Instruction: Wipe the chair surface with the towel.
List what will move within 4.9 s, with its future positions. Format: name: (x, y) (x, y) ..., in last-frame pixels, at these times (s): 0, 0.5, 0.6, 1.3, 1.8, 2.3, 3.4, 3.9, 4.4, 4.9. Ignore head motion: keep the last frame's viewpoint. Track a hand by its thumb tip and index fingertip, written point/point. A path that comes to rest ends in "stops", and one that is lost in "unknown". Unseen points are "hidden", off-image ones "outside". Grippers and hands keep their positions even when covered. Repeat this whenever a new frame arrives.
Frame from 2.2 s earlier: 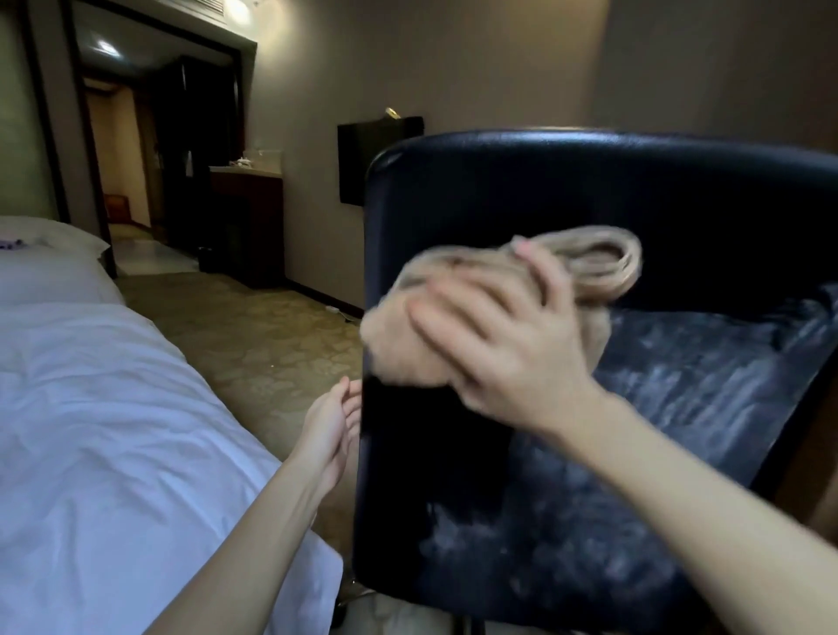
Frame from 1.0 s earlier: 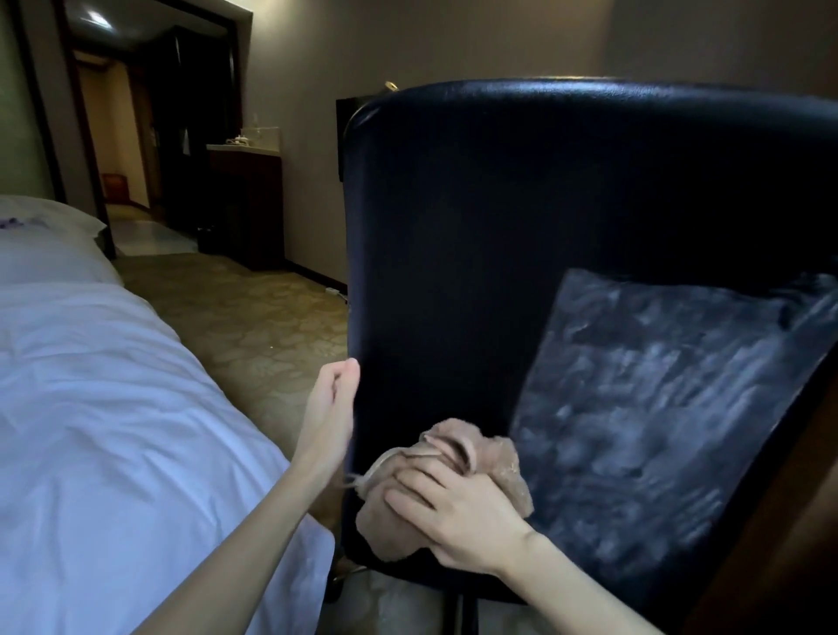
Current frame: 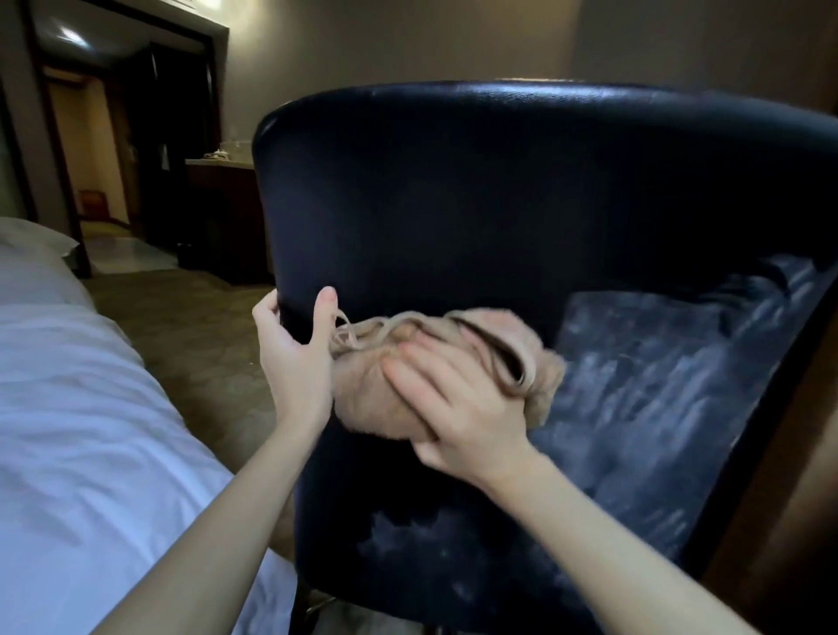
beige folded towel: (445, 373) (431, 508) (436, 461) (532, 233) (464, 455) (450, 491) (552, 410) (528, 494) (617, 198) (504, 526)
black leather swivel chair: (530, 347) (522, 354) (529, 356) (536, 365) (527, 365) (512, 363) (489, 336) (480, 355) (459, 354) (462, 350)
left hand: (325, 292)/(293, 290) (317, 368)/(311, 375) (316, 371)/(308, 378) (376, 338)/(331, 285) (356, 334)/(322, 280) (355, 312)/(308, 274) (431, 335)/(371, 296) (416, 340)/(359, 294) (419, 320)/(365, 280) (415, 334)/(372, 287)
right hand: (427, 398)/(396, 354) (426, 551)/(385, 506) (424, 491)/(387, 450) (503, 278)/(472, 211) (458, 490)/(420, 442) (427, 500)/(404, 484) (542, 436)/(511, 385) (511, 516)/(478, 474) (575, 237)/(533, 176) (499, 565)/(454, 514)

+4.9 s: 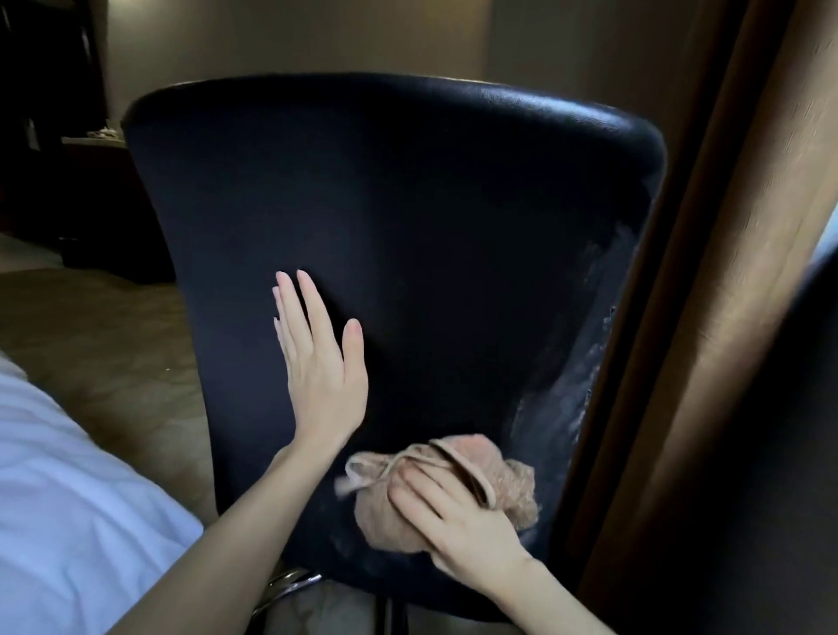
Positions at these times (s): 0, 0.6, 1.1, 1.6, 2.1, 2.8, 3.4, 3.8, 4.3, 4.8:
beige folded towel: (441, 492) (569, 153) (491, 458) (579, 215) (493, 383) (503, 458) (549, 215) (481, 428) (476, 533) (496, 454)
black leather swivel chair: (393, 334) (385, 337) (393, 329) (376, 330) (368, 319) (377, 313) (370, 320) (397, 314) (395, 326) (412, 338)
left hand: (347, 321)/(299, 276) (341, 323)/(295, 275) (348, 324)/(301, 274) (314, 317)/(273, 269) (311, 297)/(261, 271) (326, 302)/(266, 276) (327, 310)/(269, 288) (355, 319)/(288, 296) (368, 339)/(300, 303) (369, 369)/(308, 336)
right hand: (438, 528)/(395, 488) (514, 201)/(480, 131) (480, 494)/(443, 439) (516, 253)/(487, 190) (471, 406)/(455, 354) (490, 474)/(462, 423) (489, 218)/(462, 185) (462, 437)/(434, 404) (462, 555)/(427, 509) (472, 481)/(458, 438)

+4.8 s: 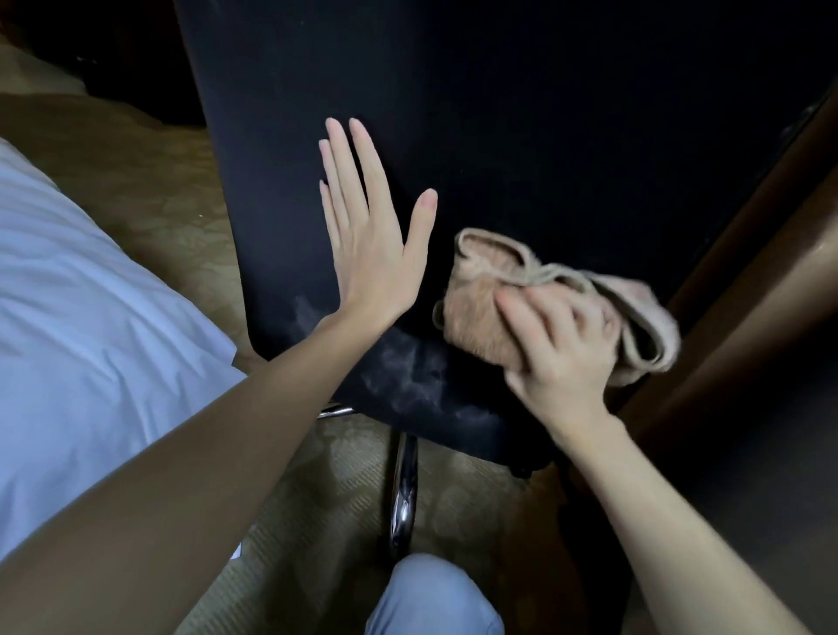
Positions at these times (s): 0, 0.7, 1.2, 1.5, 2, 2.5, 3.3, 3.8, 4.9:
beige folded towel: (553, 308) (535, 398) (526, 397) (504, 463) (553, 339) (481, 446) (451, 395) (458, 392) (435, 385)
black leather swivel chair: (478, 151) (487, 141) (473, 179) (476, 192) (475, 183) (473, 180) (459, 167) (469, 170) (461, 189)
left hand: (420, 185)/(348, 132) (426, 203)/(358, 145) (394, 200)/(338, 160) (405, 205)/(347, 163) (391, 207)/(336, 158) (397, 208)/(339, 162) (292, 223)/(251, 216) (296, 228)/(261, 229) (303, 242)/(253, 249)
right hand: (516, 335)/(513, 283) (509, 417)/(500, 369) (504, 397)/(490, 376) (491, 471)/(468, 445) (518, 356)/(514, 314) (466, 450)/(440, 435) (429, 394)/(412, 384) (433, 412)/(407, 374) (405, 389)/(386, 371)

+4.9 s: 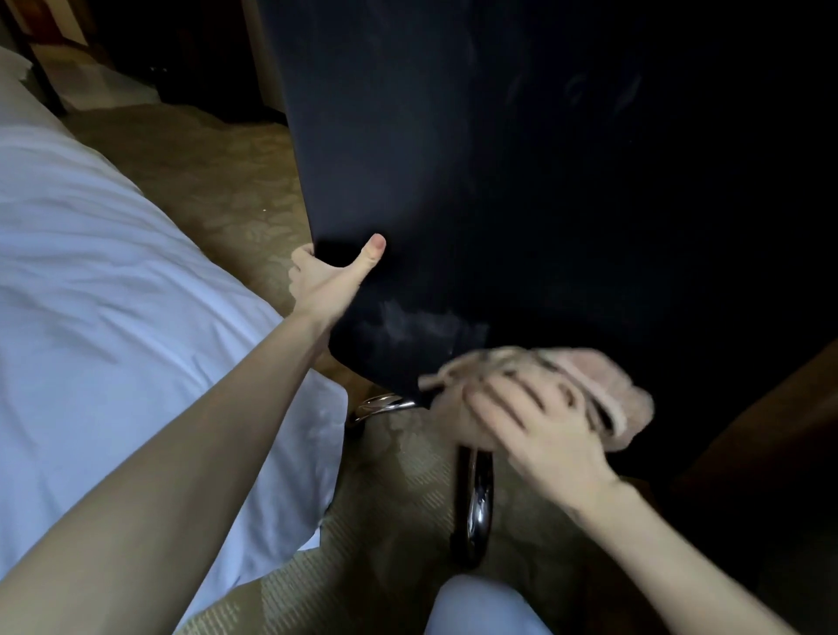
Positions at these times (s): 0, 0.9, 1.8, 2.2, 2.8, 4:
beige folded towel: (537, 397) (480, 428) (485, 312) (450, 434) (494, 161) hidden
black leather swivel chair: (563, 164) (550, 176) (553, 161) (557, 161) (584, 123) (683, 127)
left hand: (384, 237)/(327, 247) (391, 253)/(332, 256) (331, 271)/(343, 282) (329, 273)/(353, 289) (284, 271)/(352, 293) (258, 25)/(345, 73)
right hand: (502, 401)/(477, 379) (464, 436)/(435, 424) (462, 329)/(432, 294) (446, 470)/(408, 435) (442, 197)/(422, 126) unknown

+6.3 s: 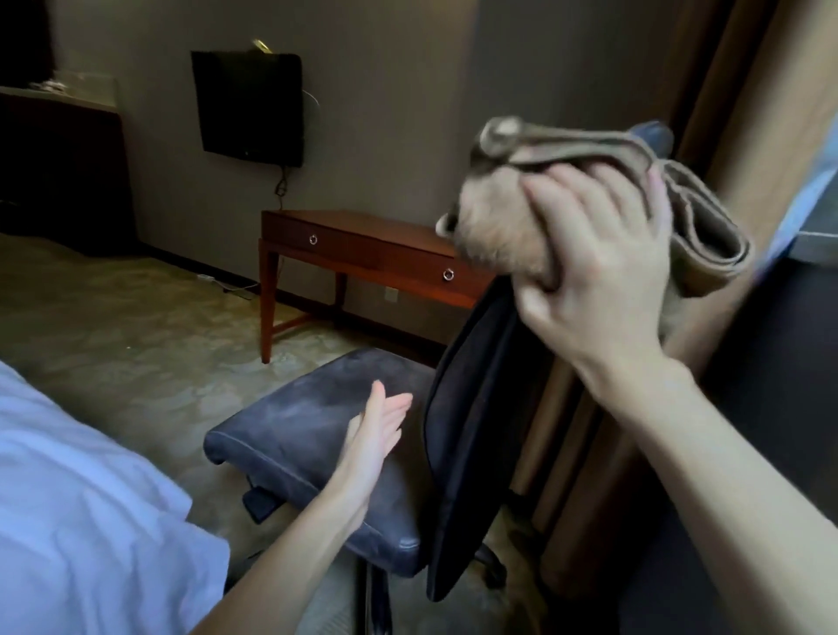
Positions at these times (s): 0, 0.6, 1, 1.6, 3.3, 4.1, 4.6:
beige folded towel: (589, 209) (550, 463) (609, 289) (629, 243) (574, 270) (586, 282) (551, 353)
black leather swivel chair: (471, 419) (496, 392) (485, 375) (472, 335) (489, 289) (491, 301) (489, 298)
left hand: (379, 385)/(415, 399) (285, 414)/(294, 425) (331, 403)/(315, 398) (344, 361)/(338, 361) (604, 202)/(586, 175) (614, 212)/(595, 176) (616, 210)/(598, 178)
right hand: (539, 242)/(545, 155) (530, 497)/(512, 444) (600, 321)/(622, 272) (627, 242)/(658, 238) (570, 269)/(601, 248) (584, 284)/(606, 263) (547, 352)/(554, 337)

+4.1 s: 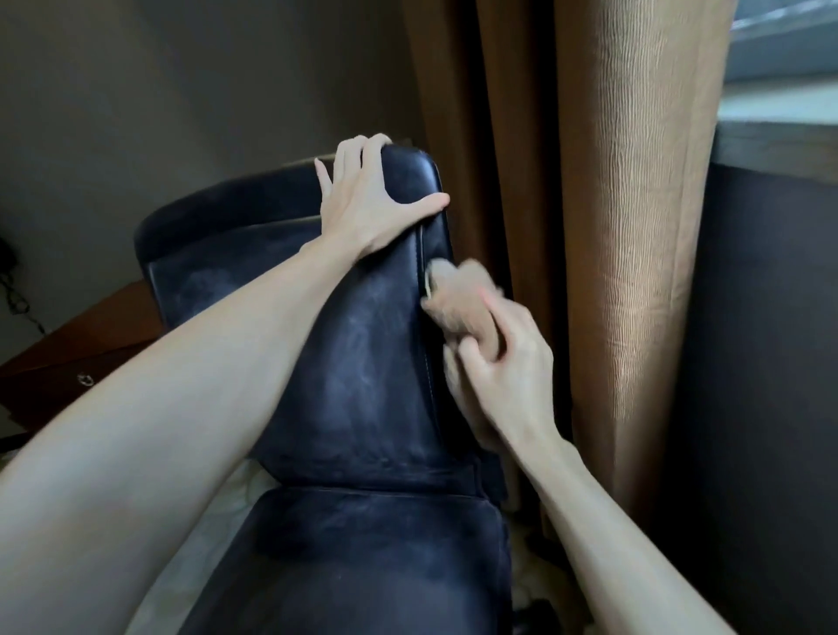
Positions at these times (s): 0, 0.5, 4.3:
beige folded towel: (467, 334) (475, 437) hidden
right hand: (468, 341)/(478, 287) (470, 437)/(466, 409) unknown

